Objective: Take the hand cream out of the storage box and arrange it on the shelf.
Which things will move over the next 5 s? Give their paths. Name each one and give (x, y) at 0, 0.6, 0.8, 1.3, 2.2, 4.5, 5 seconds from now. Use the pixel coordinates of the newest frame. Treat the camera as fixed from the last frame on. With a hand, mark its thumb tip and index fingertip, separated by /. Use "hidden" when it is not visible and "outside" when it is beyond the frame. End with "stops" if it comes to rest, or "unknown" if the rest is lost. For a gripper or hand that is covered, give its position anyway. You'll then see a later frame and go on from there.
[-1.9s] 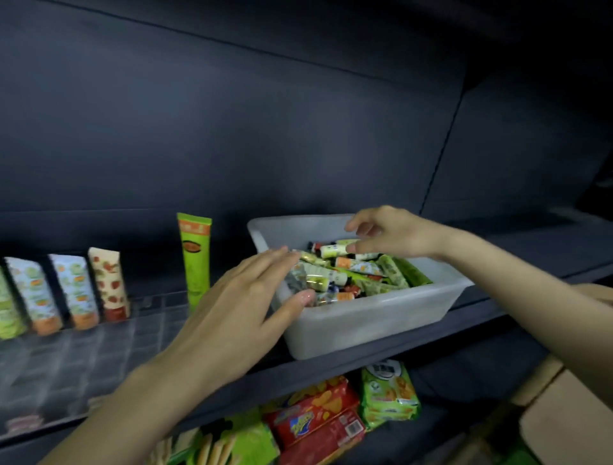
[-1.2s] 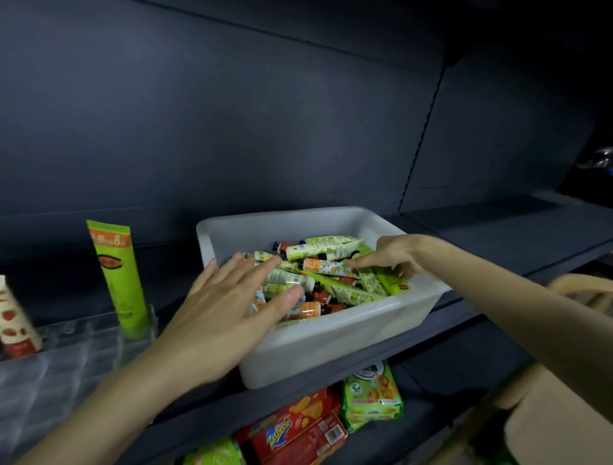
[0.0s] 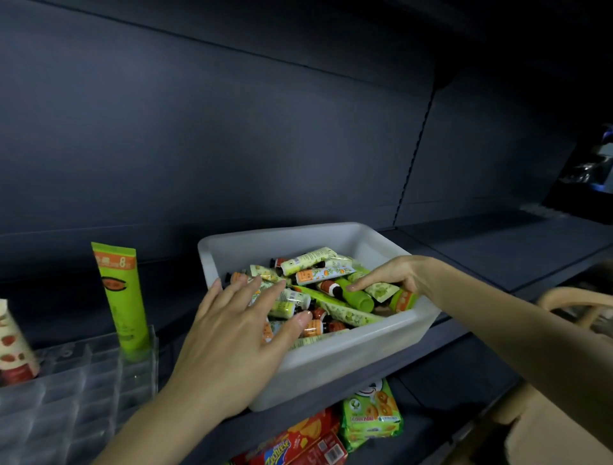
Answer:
tall lime-green tube with orange band: (399, 298) (396, 273) (349, 286) (248, 346) (186, 359) hidden (172, 371)
pale green fruit-print tube: (379, 290) (384, 247) (338, 257) (218, 340) (153, 366) hidden (139, 381)
pale green leaf-print tube: hidden (353, 240) (297, 238) (160, 280) (103, 308) hidden (90, 330)
left hand: (303, 323)/(292, 263) (294, 281)/(279, 247) (270, 230)/(306, 242) (245, 255)/(255, 252) (174, 279)/(201, 275) unknown
right hand: (350, 294)/(361, 296) (355, 246)/(348, 247) (309, 266)/(294, 256) (173, 341)/(170, 327) (270, 279)/(283, 280) unknown

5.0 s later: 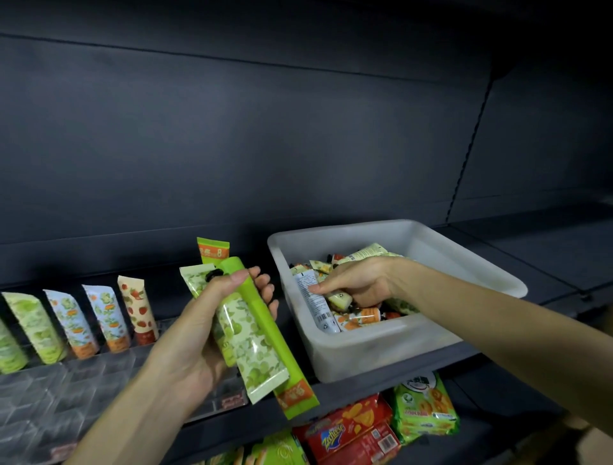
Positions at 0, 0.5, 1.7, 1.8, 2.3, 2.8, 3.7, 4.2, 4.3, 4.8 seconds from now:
tall lime-green tube with orange band: (271, 335) (273, 340) outside outside outside outside outside outside outside outside
pale green fruit-print tube: (249, 340) (251, 339) outside outside outside outside outside outside outside outside
pale green leaf-print tube: (209, 302) (214, 316) outside outside outside outside outside outside outside outside
yellow pineapple-print tube: (333, 292) (327, 273) outside outside outside outside outside outside outside outside
left hand: (252, 279)/(262, 273) (244, 281)/(258, 284) outside outside outside outside outside outside outside outside
right hand: (311, 294)/(308, 301) (317, 286)/(312, 288) outside outside outside outside outside outside outside outside

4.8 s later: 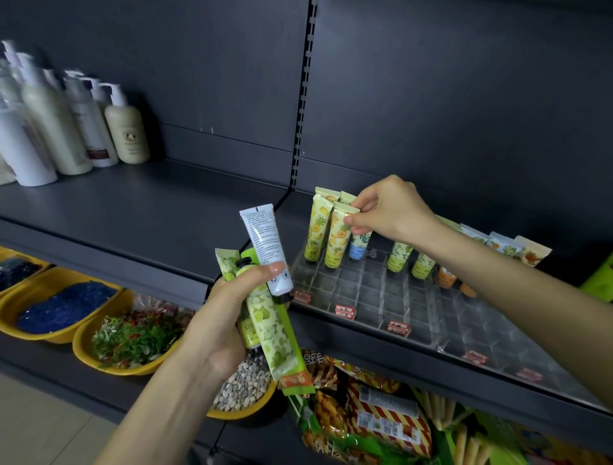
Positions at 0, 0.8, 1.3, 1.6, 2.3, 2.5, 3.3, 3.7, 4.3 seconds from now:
tall lime-green tube with orange band: (285, 327) (409, 383) (508, 424) (501, 416) (424, 368) (404, 365) (409, 368) stops
pale green fruit-print tube: (270, 323) (396, 390) (487, 420) (479, 415) (410, 376) (389, 373) (395, 375) (401, 378) (399, 379)
pale green leaf-print tube: (240, 306) (363, 337) (454, 377) (447, 380) (380, 352) (360, 349) (367, 352) stops
light blue orange-print tube: (268, 250) (401, 295) (517, 316) (529, 316) (500, 261) (477, 272) (464, 271) stops
left hand: (286, 271)/(287, 271) (442, 338)/(432, 302) (534, 374)/(533, 365) (531, 373)/(507, 352) (449, 336)/(422, 301) (437, 324)/(401, 302) (424, 338)/(408, 305) (432, 343)/(414, 305) (440, 334)/(418, 303)
right hand: (342, 219)/(350, 210) (382, 270)/(377, 266) (509, 275)/(499, 286) (538, 296)/(513, 294) (506, 256)/(515, 253) (480, 262)/(494, 264) (468, 264)/(485, 270) (467, 265)/(477, 268) (467, 270)/(483, 273)

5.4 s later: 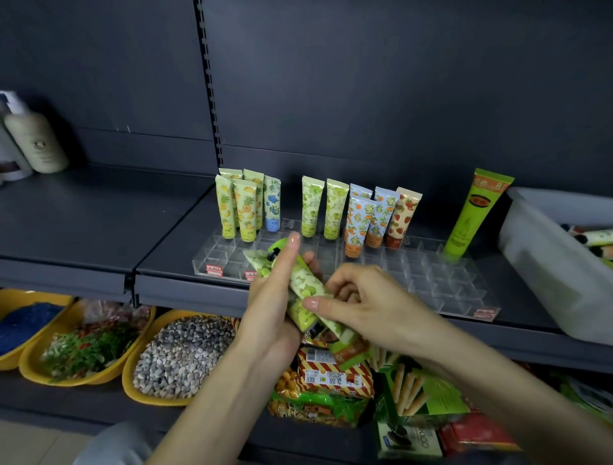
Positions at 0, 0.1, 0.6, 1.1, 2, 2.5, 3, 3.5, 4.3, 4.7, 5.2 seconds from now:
tall lime-green tube with orange band: (326, 316) (319, 317) (257, 301) (237, 296) (244, 298) (247, 298) (247, 299) (248, 298) (279, 277) (418, 256) outside
pale green fruit-print tube: (312, 293) (321, 278) (333, 184) (312, 210) (309, 217) stops
pale green leaf-print tube: (290, 300) (290, 301) (230, 297) (211, 296) (220, 298) (224, 299) (225, 300) (226, 298) (255, 281) (327, 293) (407, 307)
left hand: (302, 236)/(313, 245) (278, 230)/(309, 247) (249, 255)/(257, 253) (223, 248)/(242, 245) (230, 251)/(248, 248) (234, 250)/(251, 248) (236, 250)/(253, 248) (236, 248)/(255, 246) (254, 230)/(271, 222) (351, 245)/(355, 243) (430, 264)/(427, 282)
right hand: (297, 302)/(318, 300) (308, 294)/(323, 285) (339, 182)/(340, 180) (308, 203)/(320, 201) (305, 208)/(317, 205) (306, 204)/(311, 189) (306, 205)/(313, 197) (305, 204)/(311, 190) (315, 311)/(308, 306) (462, 265)/(438, 268) (577, 173)/(574, 177)

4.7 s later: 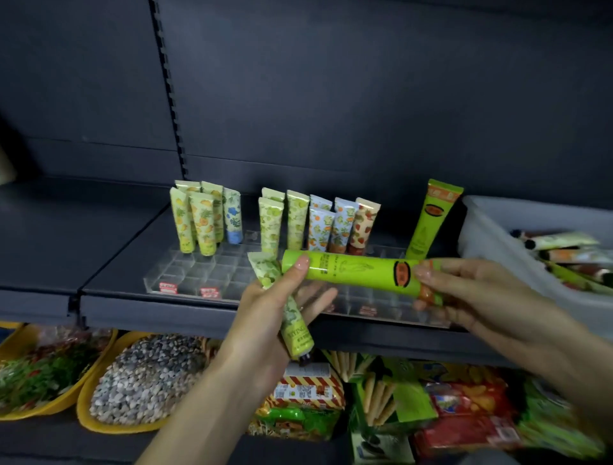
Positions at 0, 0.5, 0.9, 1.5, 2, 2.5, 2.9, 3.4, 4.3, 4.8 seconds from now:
tall lime-green tube with orange band: (362, 272) (492, 215) (461, 229) (452, 239) (445, 237) stops
pale green leaf-print tube: (285, 309) (362, 320) (364, 313) (368, 297) (361, 296) (370, 296) (371, 307) (297, 307) (302, 223) (304, 225)
left hand: (309, 259)/(315, 256) (390, 275)/(388, 293) (390, 271)/(395, 285) (391, 273)/(398, 264) (381, 270)/(391, 263) (393, 270)/(397, 264) (398, 283)/(401, 270) (311, 287)/(325, 273) (269, 311)/(260, 283) (273, 320)/(262, 286)
right hand: (416, 277)/(397, 279) (522, 186)/(520, 189) (470, 205)/(479, 208) (455, 216)/(463, 216) (452, 216)/(460, 209) (474, 192)/(486, 186) (392, 249)/(388, 251) (297, 263)/(301, 267) (296, 212)/(305, 202) (298, 212)/(310, 201)

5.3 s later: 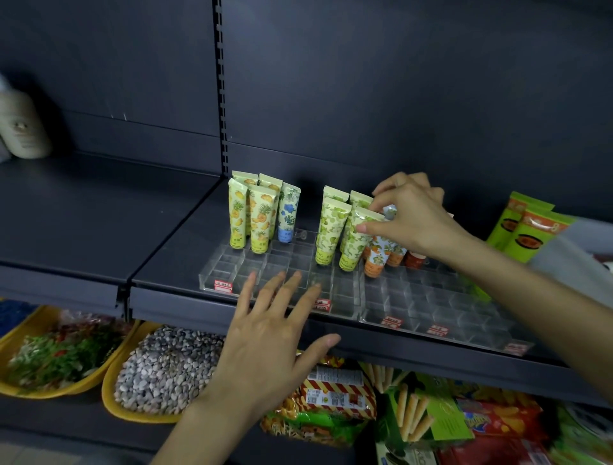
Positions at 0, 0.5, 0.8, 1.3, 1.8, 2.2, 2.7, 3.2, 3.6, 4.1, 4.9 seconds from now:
pale green leaf-print tube: (358, 239) (356, 239) (356, 237) (355, 236) (337, 239) (337, 239) (337, 239) (337, 239) (337, 239) (337, 239) hidden
left hand: (334, 329)/(315, 292) (335, 328)/(315, 292) (334, 328)/(315, 295) (336, 320)/(316, 282) (537, 291)/(471, 244) outside outside outside outside outside outside
right hand: (353, 223)/(365, 211) (351, 223)/(362, 212) (351, 222)/(362, 210) (355, 219)/(361, 201) (575, 262)/(548, 183) outside outside outside outside outside outside

